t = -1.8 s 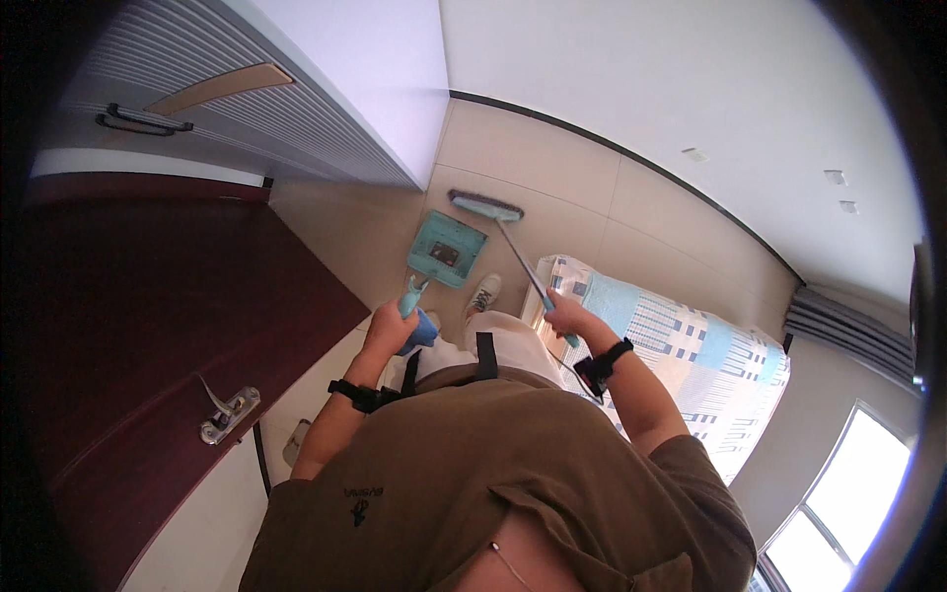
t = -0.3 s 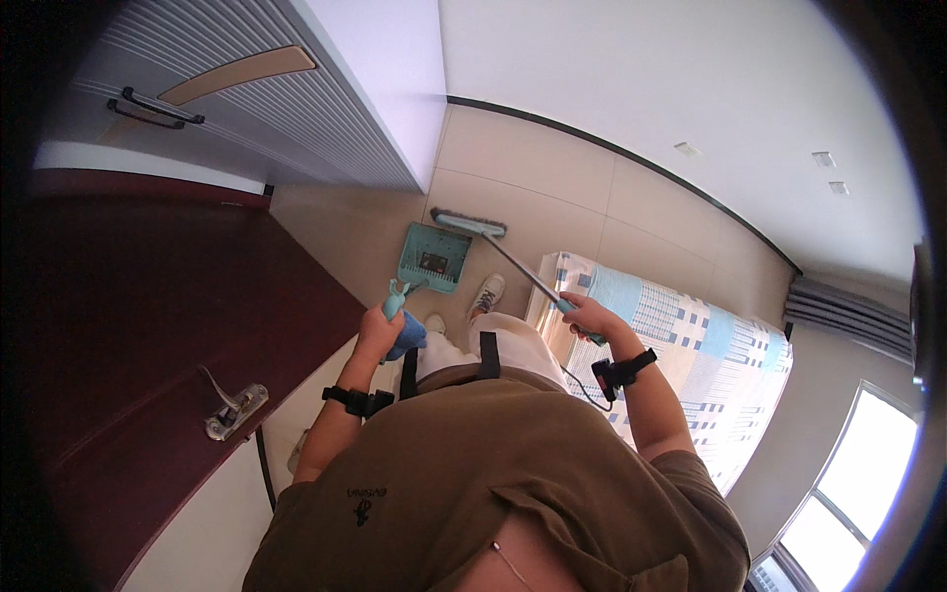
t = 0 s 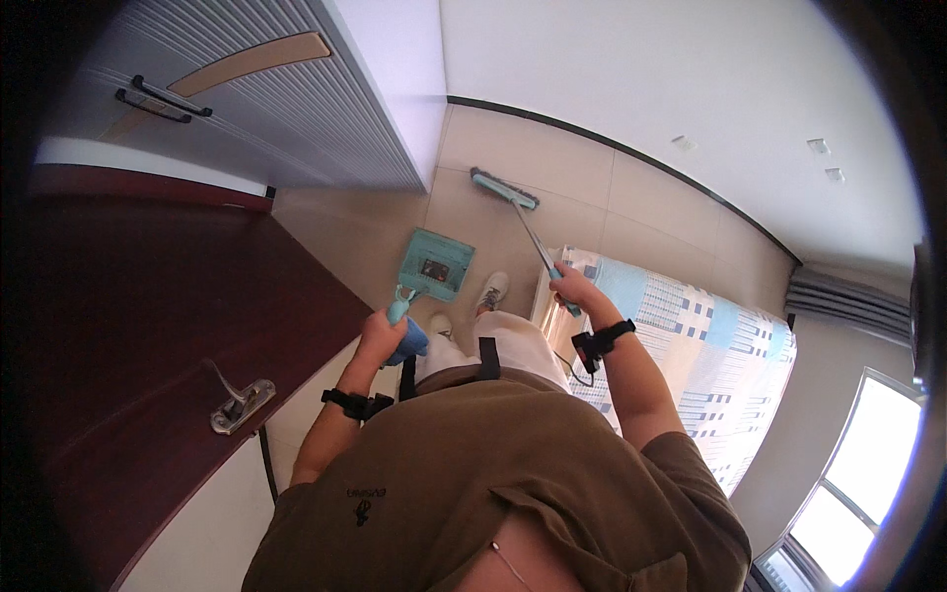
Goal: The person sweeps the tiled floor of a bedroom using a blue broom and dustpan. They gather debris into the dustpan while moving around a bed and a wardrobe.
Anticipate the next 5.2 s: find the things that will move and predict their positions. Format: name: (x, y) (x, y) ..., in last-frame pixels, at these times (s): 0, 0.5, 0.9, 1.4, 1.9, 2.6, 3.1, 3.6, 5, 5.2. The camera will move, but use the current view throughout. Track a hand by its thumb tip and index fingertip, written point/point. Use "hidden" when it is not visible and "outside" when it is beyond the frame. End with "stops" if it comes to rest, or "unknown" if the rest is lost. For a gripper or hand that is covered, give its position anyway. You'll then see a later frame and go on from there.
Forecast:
blue broom: (516, 207) (466, 274) (488, 272) (529, 279) (490, 312) (492, 309) (474, 298) (500, 260) (486, 310) (489, 299)
blue dustpan: (435, 266) (424, 284) (422, 295) (452, 314) (452, 313) (447, 314) (442, 321) (436, 328) (451, 322) (447, 322)
blue cloth: (411, 342) (404, 349) (402, 357) (426, 377) (427, 376) (426, 376) (426, 381) (433, 386) (441, 375) (434, 379)
left hand: (403, 319)/(395, 317) (399, 325)/(393, 321) (398, 337)/(390, 331) (428, 358)/(421, 350) (428, 359)/(418, 352) (424, 356)/(416, 350) (425, 360)/(412, 353) (426, 369)/(416, 366) (433, 357)/(421, 352) (426, 361)/(418, 356)
right hand: (551, 287)/(550, 272) (518, 355)/(516, 333) (538, 362)/(541, 334) (527, 345)/(529, 335) (530, 398)/(532, 374) (506, 380)/(510, 359) (526, 372)/(525, 348) (538, 323)/(535, 307) (561, 376)/(551, 355) (569, 365)/(561, 341)

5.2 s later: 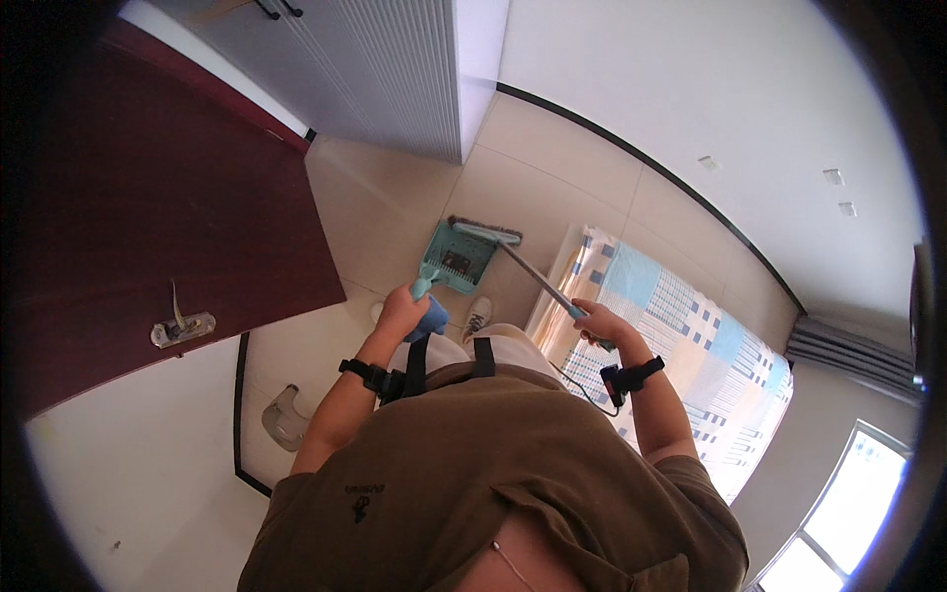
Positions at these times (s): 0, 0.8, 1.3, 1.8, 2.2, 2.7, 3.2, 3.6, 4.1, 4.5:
blue broom: (505, 246) (480, 233) (481, 242) (538, 239) (459, 248) (408, 202) (385, 211) (354, 228) (366, 175) (326, 191)
blue dustpan: (457, 259) (432, 269) (430, 271) (391, 267) (358, 263) (329, 252) (314, 246) (308, 250) (280, 237) (277, 219)
blue cloth: (432, 318) (428, 339) (415, 331) (364, 340) (331, 327) (305, 313) (301, 303) (299, 301) (277, 288) (270, 268)
left hand: (428, 295)/(419, 292) (417, 321)/(409, 322) (407, 311)/(398, 309) (358, 317)/(352, 315) (324, 308)/(320, 307) (298, 293)/(297, 291) (294, 281)/(292, 282) (290, 282)/(288, 283) (266, 271)/(266, 275) (261, 251)/(260, 256)
right hand: (577, 327)/(572, 304) (532, 309)/(531, 291) (559, 325)/(557, 301) (557, 288)/(557, 284) (467, 308)/(471, 303) (447, 270)/(458, 254) (410, 284)/(419, 269) (416, 280)/(423, 261) (384, 215)/(388, 213) (370, 223)/(372, 219)

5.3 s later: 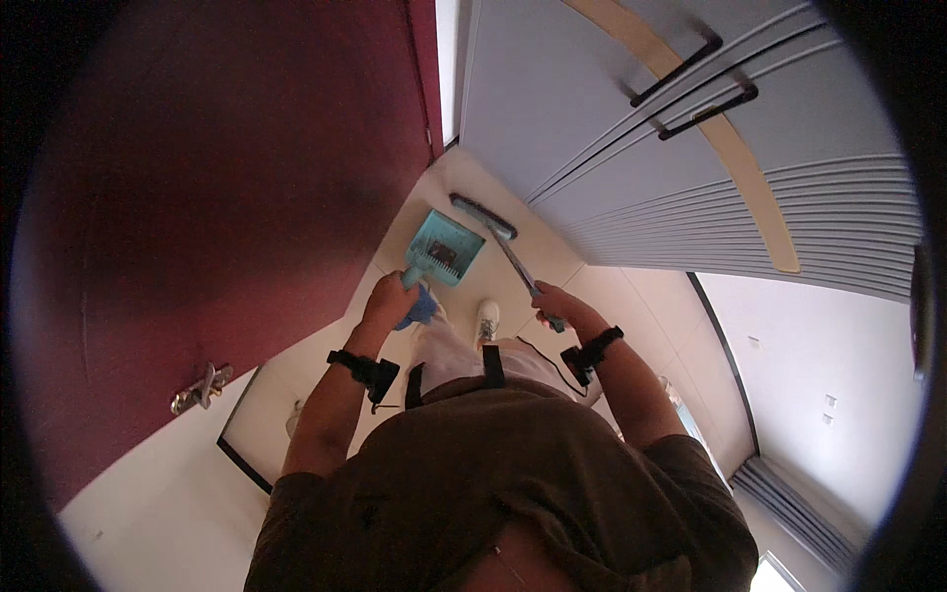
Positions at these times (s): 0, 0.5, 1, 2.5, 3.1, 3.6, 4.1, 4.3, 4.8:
blue broom: (496, 232) (486, 195) (461, 200) (460, 218) (535, 240) (524, 276) (579, 300) (588, 308) (509, 332)
blue dustpan: (444, 249) (418, 213) (409, 211) (415, 219) (450, 238) (476, 281) (479, 301) (479, 316) (472, 331)
blue cloth: (422, 308) (400, 276) (402, 276) (401, 274) (424, 302) (438, 349) (425, 365) stops
left hand: (417, 284)/(405, 282) (396, 252)/(385, 250) (398, 254)/(389, 254) (397, 253)/(387, 251) (423, 280)/(410, 273) (435, 327)/(425, 323) (427, 344)/(419, 337) stops
right hand: (531, 304)/(532, 299) (501, 249)/(502, 243) (526, 255)/(524, 250) (507, 298)/(505, 280) (585, 325)/(583, 304) (562, 362)/(559, 342) (595, 380)/(597, 362) (576, 377)/(580, 370) (517, 417)/(520, 403)

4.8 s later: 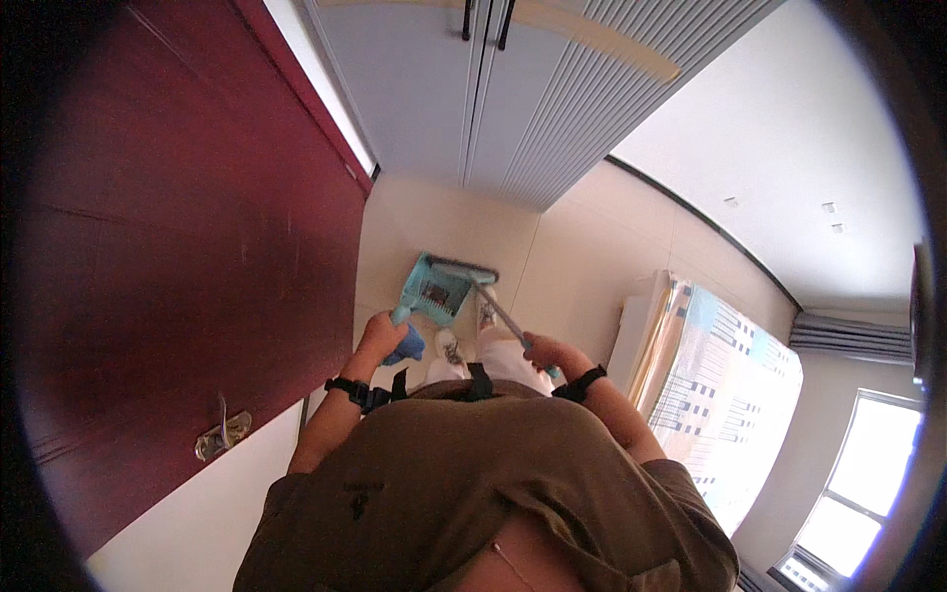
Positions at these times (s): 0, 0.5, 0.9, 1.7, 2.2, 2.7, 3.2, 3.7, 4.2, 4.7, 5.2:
blue broom: (476, 284) (475, 297) (483, 304) (477, 296) (479, 298) (477, 299) (483, 293) (489, 288) (571, 299) (618, 349) (550, 327)
blue dustpan: (436, 292) (431, 307) (445, 307) (440, 298) (440, 302) (435, 309) (448, 304) (460, 296) (479, 292) (516, 302) (518, 309)
blue cloth: (410, 345) (408, 343) hidden hidden hidden hidden (404, 346) (405, 348) (420, 351) (450, 346) (453, 329)
left hand: (404, 325)/(396, 322) (406, 322)/(391, 327) (407, 310)/(392, 312) (408, 294)/(392, 289) (406, 305)/(390, 296) (397, 324)/(384, 313) (402, 327)/(390, 318) (402, 325)/(392, 319) (424, 328)/(417, 321) (456, 328)/(450, 320) (465, 311)/(459, 301)
right hand: (524, 357)/(522, 344) (531, 341)/(523, 341) (544, 309)/(536, 309) (554, 288)/(545, 289) (553, 292)/(544, 293) (541, 320)/(533, 320) (538, 339)/(534, 337) (539, 359)/(534, 345) (596, 391)/(596, 374) (590, 388)/(593, 386) (557, 400)/(554, 391)

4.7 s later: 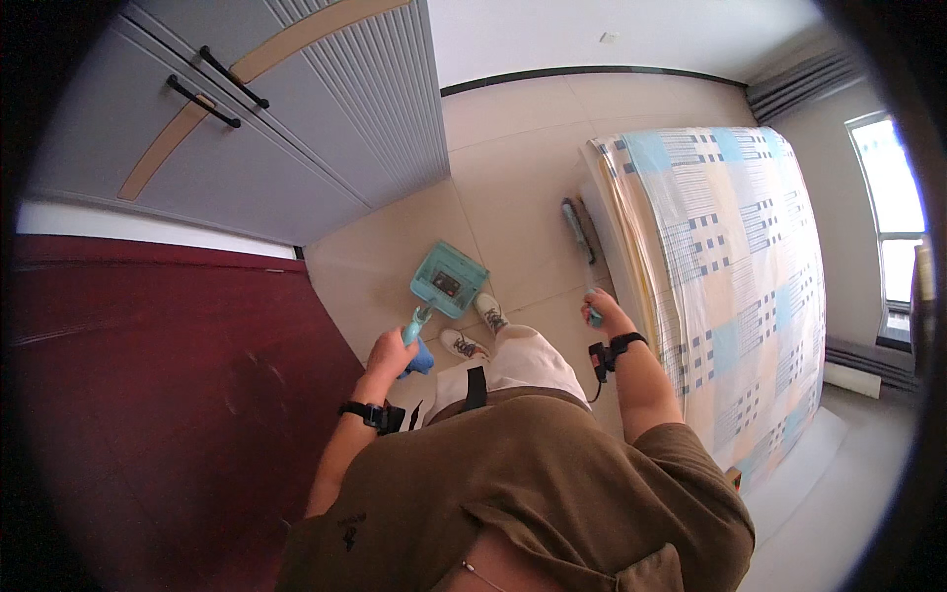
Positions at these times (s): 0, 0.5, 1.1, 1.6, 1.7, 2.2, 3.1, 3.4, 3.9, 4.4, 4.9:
blue broom: (582, 246) (495, 277) (606, 268) (568, 295) (560, 306) (619, 308) (559, 351) (626, 384) (614, 397) (649, 438) (655, 505)
blue dustpan: (447, 281) (453, 285) (494, 295) (527, 308) (528, 313) (527, 326) (522, 349) (555, 364) (594, 395) (617, 408) (655, 441)
blue cloth: (420, 358) (413, 343) (454, 360) (493, 374) (492, 377) (476, 392) (460, 396) (491, 409) (537, 429) (558, 432) (611, 442)
left hand: (412, 341)/(405, 337) (409, 322)/(401, 316) (452, 340)/(442, 336) (491, 353)/(479, 350) (490, 355)/(479, 351) (475, 372)/(466, 367) (466, 375)/(458, 369) (499, 390)/(492, 384) (549, 413)/(543, 405) (574, 419)/(567, 410) (627, 433)/(624, 424)
right hand: (582, 299)/(584, 295) (550, 335)/(544, 328) (623, 329)/(620, 317) (609, 358)/(604, 351) (612, 360)/(603, 349) (644, 376)/(642, 361) (604, 430)/(601, 412) (625, 452)/(627, 435) (610, 467)/(609, 450) (637, 508)/(637, 492) (626, 522)/(626, 522)

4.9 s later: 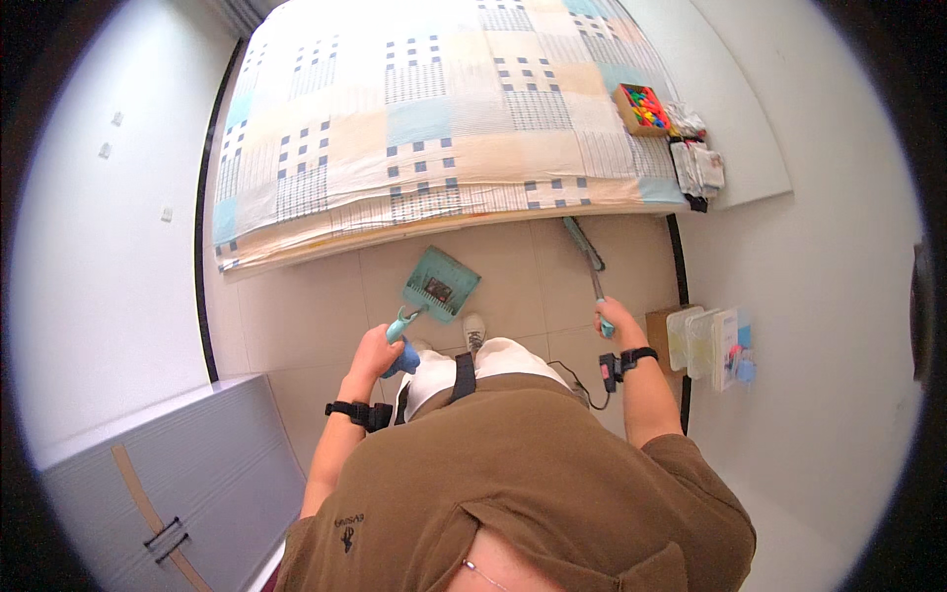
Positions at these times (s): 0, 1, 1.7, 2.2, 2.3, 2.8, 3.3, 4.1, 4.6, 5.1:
blue broom: (589, 258) (605, 309) (631, 313) (705, 271) (711, 270) (682, 260) (705, 258) (677, 270) (708, 291) (644, 277)
blue dustpan: (441, 286) (503, 267) (598, 254) (657, 243) (659, 244) (674, 243) (673, 243) (673, 245) (663, 253) (642, 249)
blue cloth: (405, 360) (446, 295) (539, 267) (610, 255) (616, 255) (631, 253) (630, 250) (632, 248) (614, 247) (593, 244)
left hand: (397, 340)/(392, 338) (454, 273)/(447, 271) (552, 250)/(541, 246) (620, 241)/(610, 236) (626, 241)/(615, 236) (638, 239)/(630, 235) (637, 236)/(627, 232) (641, 236)/(631, 232) (626, 233)/(615, 229) (607, 231)/(598, 226)
right hand: (595, 309)/(597, 307) (591, 372)/(599, 361) (625, 364)/(623, 360) (698, 318)/(697, 311) (705, 308)/(703, 304) (660, 324)/(663, 316) (699, 314)/(698, 306) (685, 354)/(681, 343) (683, 332)/(687, 328) (630, 355)/(631, 344)

